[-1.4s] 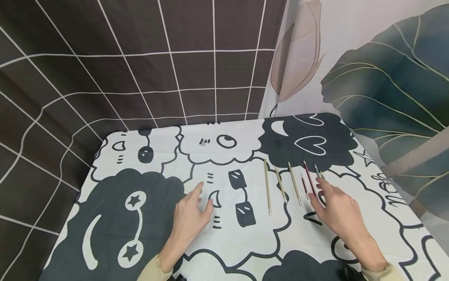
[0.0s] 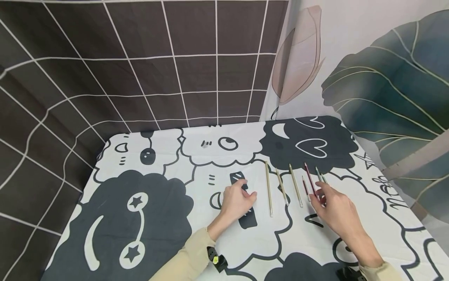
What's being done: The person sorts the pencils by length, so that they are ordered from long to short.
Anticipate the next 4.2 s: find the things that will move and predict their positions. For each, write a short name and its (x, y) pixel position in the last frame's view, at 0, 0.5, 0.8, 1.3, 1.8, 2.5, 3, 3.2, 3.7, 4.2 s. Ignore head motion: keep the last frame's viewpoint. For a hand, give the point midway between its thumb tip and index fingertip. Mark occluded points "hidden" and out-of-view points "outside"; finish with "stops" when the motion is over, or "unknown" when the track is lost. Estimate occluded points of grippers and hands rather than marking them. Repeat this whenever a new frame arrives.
left hand: (254, 188) (265, 187) (268, 187) (274, 188) (274, 192) (273, 195) (273, 195) (272, 195) (271, 191) (269, 190)

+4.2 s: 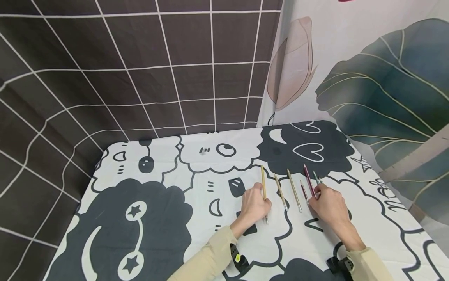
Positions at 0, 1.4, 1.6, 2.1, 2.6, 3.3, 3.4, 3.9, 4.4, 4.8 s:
long yellow pencil: (265, 194) (250, 194) (247, 194) (240, 196) (230, 198) (218, 198) (217, 198) (210, 200) (207, 200) (205, 200)
long red pencil: (311, 187) (292, 187) (286, 189) (280, 193) (274, 196) (266, 199) (265, 199) (259, 200) (254, 199) (248, 197)
left hand: (268, 195) (254, 194) (250, 195) (243, 197) (233, 199) (221, 199) (219, 199) (213, 200) (209, 201) (207, 200)
right hand: (320, 198) (298, 199) (294, 200) (287, 202) (281, 203) (272, 204) (271, 204) (265, 205) (261, 204) (255, 204)

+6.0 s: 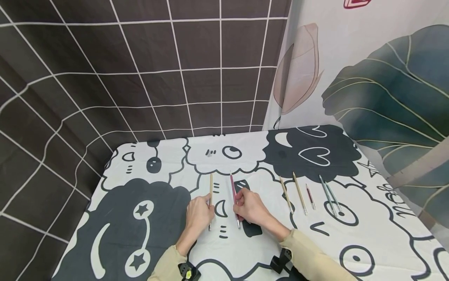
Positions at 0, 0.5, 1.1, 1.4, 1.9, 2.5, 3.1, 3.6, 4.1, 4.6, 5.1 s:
long red pencil: (235, 200) (229, 200) (224, 201) (222, 202) (221, 203) (222, 204) (222, 204) (222, 204) (223, 205) (228, 197) (228, 197)
left hand: (213, 201) (213, 201) (214, 201) (214, 201) (214, 201) (214, 201) (213, 201) (214, 201) (214, 199) (221, 198) (230, 199)
right hand: (239, 205) (234, 206) (230, 207) (228, 207) (227, 207) (227, 207) (226, 207) (226, 206) (226, 206) (234, 203) (252, 199)

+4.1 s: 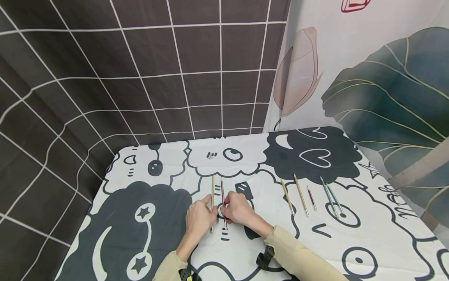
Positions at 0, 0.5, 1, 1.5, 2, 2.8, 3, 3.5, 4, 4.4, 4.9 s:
left hand: (215, 201) (222, 200) (231, 200) (238, 200) (246, 200) (263, 202) (267, 203) (278, 203) (292, 201) (299, 199) (305, 199)
right hand: (227, 208) (236, 205) (253, 201) (271, 199) (281, 199) (294, 200) (298, 200) (309, 199) (318, 201) (324, 200) (328, 201)

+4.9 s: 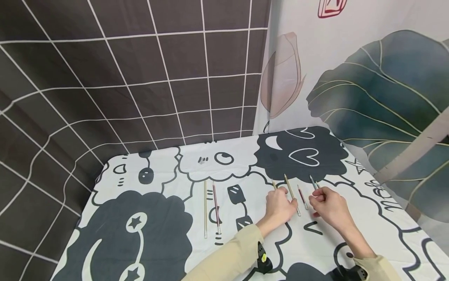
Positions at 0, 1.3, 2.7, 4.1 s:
medium yellow pencil: (291, 194) (292, 186) (293, 185) (277, 196)
left hand: (295, 198) (301, 200) (297, 202) (280, 200)
right hand: (317, 198) (327, 200) (329, 202) (325, 202)

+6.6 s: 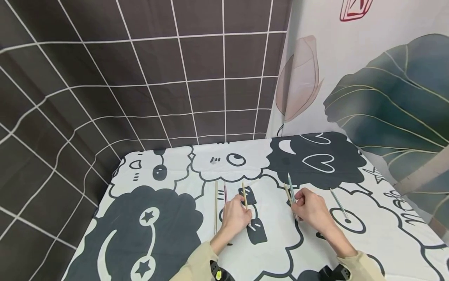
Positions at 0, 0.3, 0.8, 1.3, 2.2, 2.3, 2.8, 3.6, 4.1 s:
medium yellow pencil: (246, 203) (241, 203) (237, 203) stops
teal pencil: (292, 192) (287, 194) (281, 196) (279, 197) (272, 199) (270, 201) (260, 204) (252, 204) (248, 204)
left hand: (249, 207) (244, 208) (241, 212) stops
right hand: (300, 205) (295, 205) (289, 205) (287, 205) (280, 207) (278, 208) (267, 210) (258, 211) (253, 211)

